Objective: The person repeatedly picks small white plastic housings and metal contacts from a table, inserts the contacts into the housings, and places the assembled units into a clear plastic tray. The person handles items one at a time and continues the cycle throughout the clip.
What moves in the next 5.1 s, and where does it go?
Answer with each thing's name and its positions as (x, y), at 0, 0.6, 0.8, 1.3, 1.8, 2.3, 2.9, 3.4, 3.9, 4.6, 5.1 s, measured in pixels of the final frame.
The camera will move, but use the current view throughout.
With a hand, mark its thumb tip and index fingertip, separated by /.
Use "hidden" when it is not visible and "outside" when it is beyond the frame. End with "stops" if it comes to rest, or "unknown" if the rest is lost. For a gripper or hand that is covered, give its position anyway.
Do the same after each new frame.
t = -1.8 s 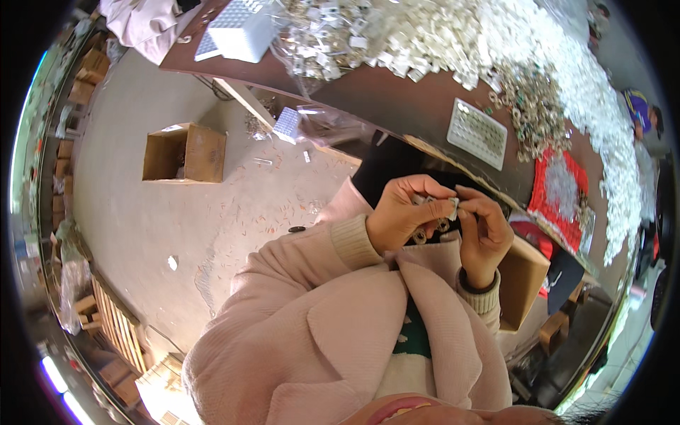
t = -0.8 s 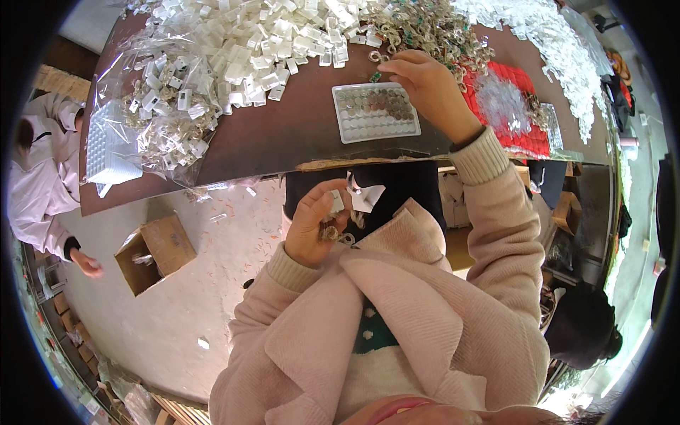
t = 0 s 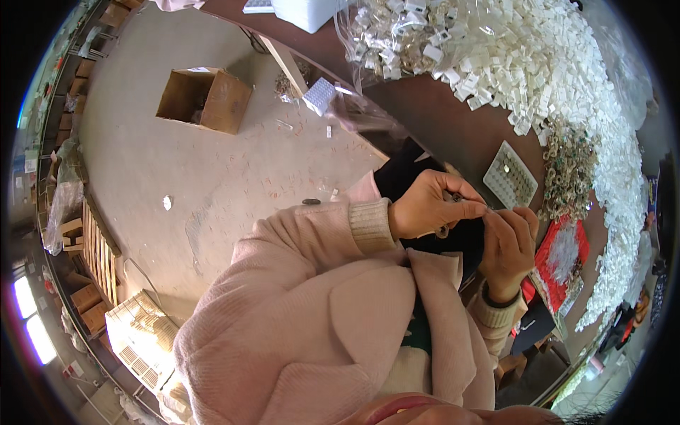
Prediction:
white housing with wired rings: (455, 200) (444, 215) (438, 177) hidden hidden hidden hidden hidden hidden hidden hidden
white hinged plastic housing: hidden hidden hidden hidden (491, 113) (479, 207) outside (436, 160) (452, 186) (444, 168) (454, 174)
green circuit with wired LED rings: (502, 182) (466, 211) (481, 215) (495, 213) (513, 225) (507, 216) (499, 202) (460, 188) (461, 209) (450, 188) (468, 228)
left hand: (480, 208)/(480, 208) (453, 201)/(456, 196) (460, 184)/(462, 174) (470, 96)/(473, 91) (490, 97)/(485, 94) (474, 205)/(467, 195) (303, 9)/(308, 2) (432, 177)/(433, 159) (444, 209)/(449, 190) (435, 195)/(434, 177) (444, 190)/(438, 174)
right hand: (490, 217)/(492, 209) (469, 219)/(478, 214) (482, 223)/(493, 215) (497, 223)/(504, 217) (507, 218)/(513, 210) (506, 220)/(512, 212) (498, 204)/(505, 197) (462, 203)/(471, 193) (465, 214)/(473, 203) (459, 207)/(472, 191) (456, 209)/(475, 198)

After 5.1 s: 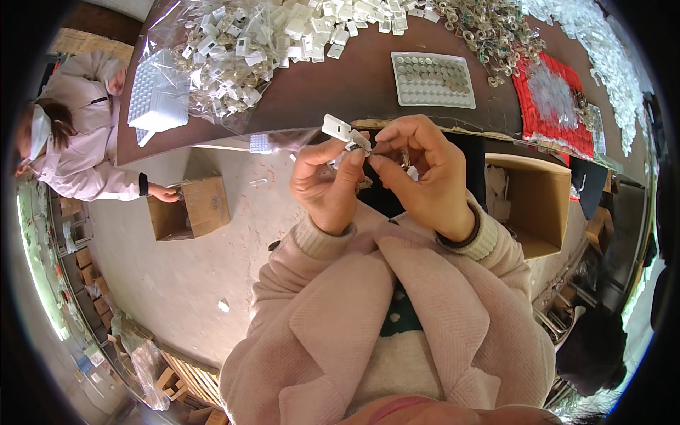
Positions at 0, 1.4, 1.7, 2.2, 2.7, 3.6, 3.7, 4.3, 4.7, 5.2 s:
white hinged plastic housing: (346, 134) (378, 106) (383, 102) (389, 105) (379, 104) (374, 111) (374, 113) (385, 137) (382, 138) (409, 144)
green circuit with wired LED rings: (405, 166) (397, 145) (396, 144) (398, 156) (393, 145) (383, 169) (380, 169) (389, 184) (390, 188) (409, 185)
left hand: (354, 153)/(336, 146) (368, 119)/(367, 110) (370, 118)/(372, 106) (378, 123)/(380, 114) (370, 114)/(371, 107) (365, 128)/(367, 119) (363, 130)/(367, 119) (373, 137)/(382, 123) (366, 140)/(383, 128) (398, 136)/(407, 132)
right hand: (375, 161)/(382, 136) (433, 84)/(429, 75) (412, 110)/(409, 98) (405, 120)/(401, 107) (421, 87)/(414, 72) (391, 142)/(388, 121) (393, 139)/(390, 119) (394, 154)/(391, 135) (397, 147)/(391, 136) (514, 123)/(517, 113)

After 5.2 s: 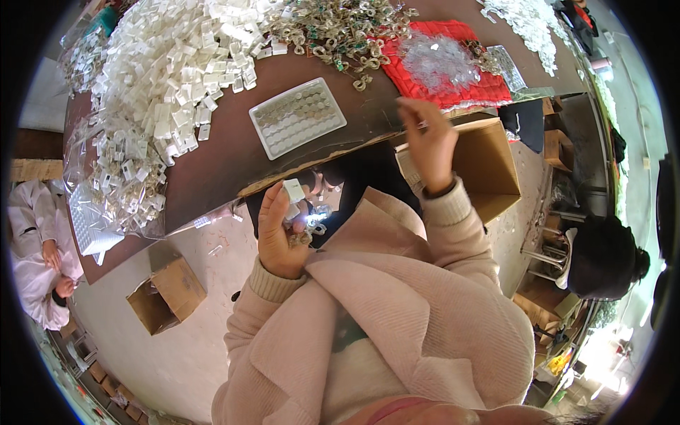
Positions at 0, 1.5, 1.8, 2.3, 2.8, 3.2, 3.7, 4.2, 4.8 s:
white hinged plastic housing: (293, 191) (291, 209) (242, 205) hidden hidden hidden hidden hidden hidden
green circuit with wired LED rings: (307, 228) (300, 239) (251, 240) hidden hidden hidden hidden hidden hidden
white hinged plastic housing: hidden hidden hidden hidden hidden (246, 177) (255, 168) (273, 173) (264, 199)
green circuit with wired LED rings: hidden (361, 83) (361, 83) (361, 83) (361, 83) (361, 83) (347, 68) (367, 111) (317, 196)
left hand: (279, 190)/(288, 181) (282, 210)/(280, 198) (229, 206)/(221, 199) (143, 153)/(130, 151) (185, 155)/(182, 153) (246, 185)/(230, 161) (253, 177)/(250, 156) (271, 188)/(278, 166) (272, 213)/(266, 194)
right hand: (399, 114)/(398, 103) (306, 200)/(302, 195) (297, 197)/(293, 193) (306, 184)/(304, 176) (302, 177)/(296, 167) (270, 175)/(254, 160) (342, 70)/(347, 59) (342, 111)/(344, 98) (305, 194)/(298, 186)

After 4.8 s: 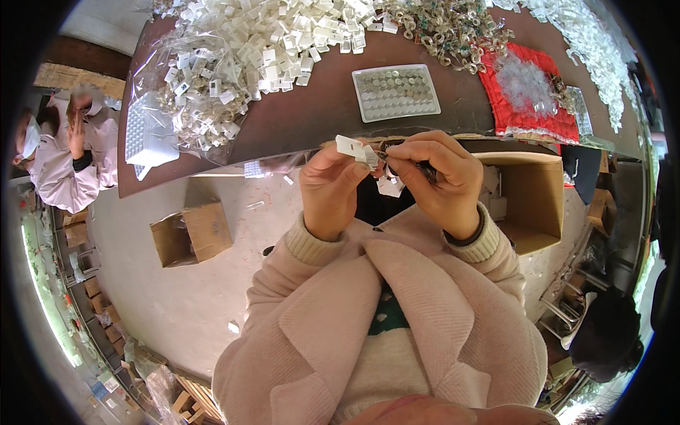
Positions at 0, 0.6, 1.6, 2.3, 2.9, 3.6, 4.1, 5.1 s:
white hinged plastic housing: (357, 151) (345, 150) (345, 135) (339, 119) (340, 116) (339, 116) (334, 120) (354, 154)
green circuit with wired LED rings: (409, 164) (385, 166) (375, 165) (361, 155) (361, 155) (357, 156) (357, 166) (367, 194)
left hand: (361, 167)/(360, 147) (361, 169)/(340, 153) (344, 155)/(336, 146) (337, 132)/(333, 123) (334, 132)/(335, 121) (331, 127)/(332, 120) (328, 134)/(328, 127) (332, 154)/(347, 140)
right hand: (398, 158)/(398, 147) (376, 177)/(372, 157) (370, 164)/(364, 148) (383, 96)/(375, 85) (363, 136)/(355, 121) (374, 94)/(366, 82) (352, 127)/(349, 119) (365, 167)/(358, 153)

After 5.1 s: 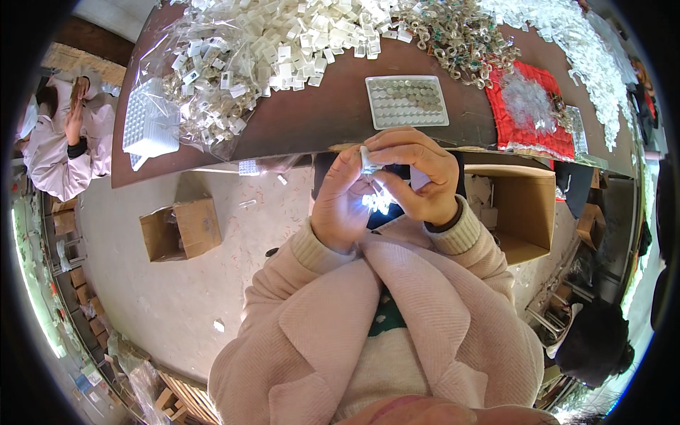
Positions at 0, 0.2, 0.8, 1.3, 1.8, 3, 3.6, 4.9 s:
white hinged plastic housing: (367, 159) (365, 159) (375, 159) (387, 155) (389, 163) (435, 195) (451, 218) (376, 140)
green circuit with wired LED rings: (376, 200) (374, 200) (384, 193) (395, 188) (393, 197) (405, 213) (442, 247) (378, 172)
left hand: (343, 157)/(359, 145) (340, 154)/(361, 145) (359, 149)/(371, 153) (370, 143)/(381, 150) (372, 154)/(383, 158) (414, 180)/(423, 155) (432, 210)/(442, 195) (369, 129)/(386, 127)
right hand: (377, 173)/(374, 160) (375, 171)/(374, 160) (468, 146)/(470, 131) (517, 128)/(517, 119) (522, 111)/(524, 107) (461, 207)/(463, 197) (464, 218)/(472, 213) (477, 66)/(484, 65)

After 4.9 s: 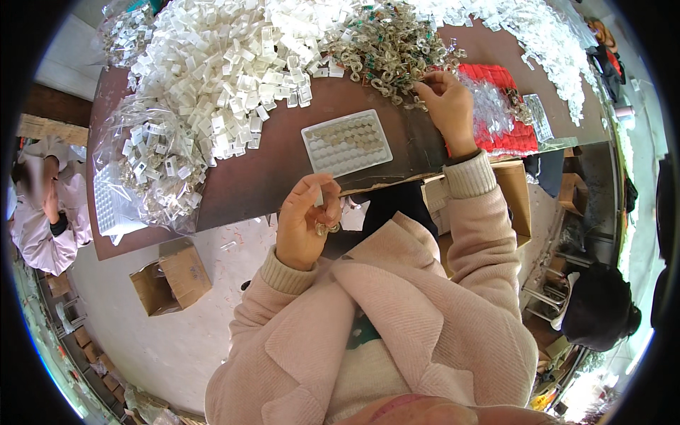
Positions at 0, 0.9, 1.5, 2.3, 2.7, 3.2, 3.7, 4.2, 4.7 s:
green circuit with wired LED rings: hidden (435, 57) (345, 186) (344, 183) (337, 179) (320, 158) (297, 165) (305, 193) (301, 211)
white hinged plastic housing: hidden hidden hidden hidden (219, 162) (226, 177) (278, 189) (279, 189) (284, 201)
small white plastic housing: hidden hidden hidden hidden hidden hidden (241, 210) (264, 222) (270, 232)
left hand: (310, 186)/(327, 179) (317, 188)/(329, 187) (332, 186)/(337, 176) (249, 144)/(246, 136) (229, 145)/(223, 141) (238, 162)/(233, 162) (263, 192)/(257, 187) (288, 203)/(279, 193) (301, 215)/(281, 207)
right hand: (418, 83)/(426, 79) (456, 51)/(461, 40) (354, 187)/(346, 174) (355, 185)/(352, 176) (349, 182)/(343, 173) (326, 166)/(321, 155) (301, 174)/(297, 161) (312, 195)/(307, 182) (318, 214)/(307, 204)

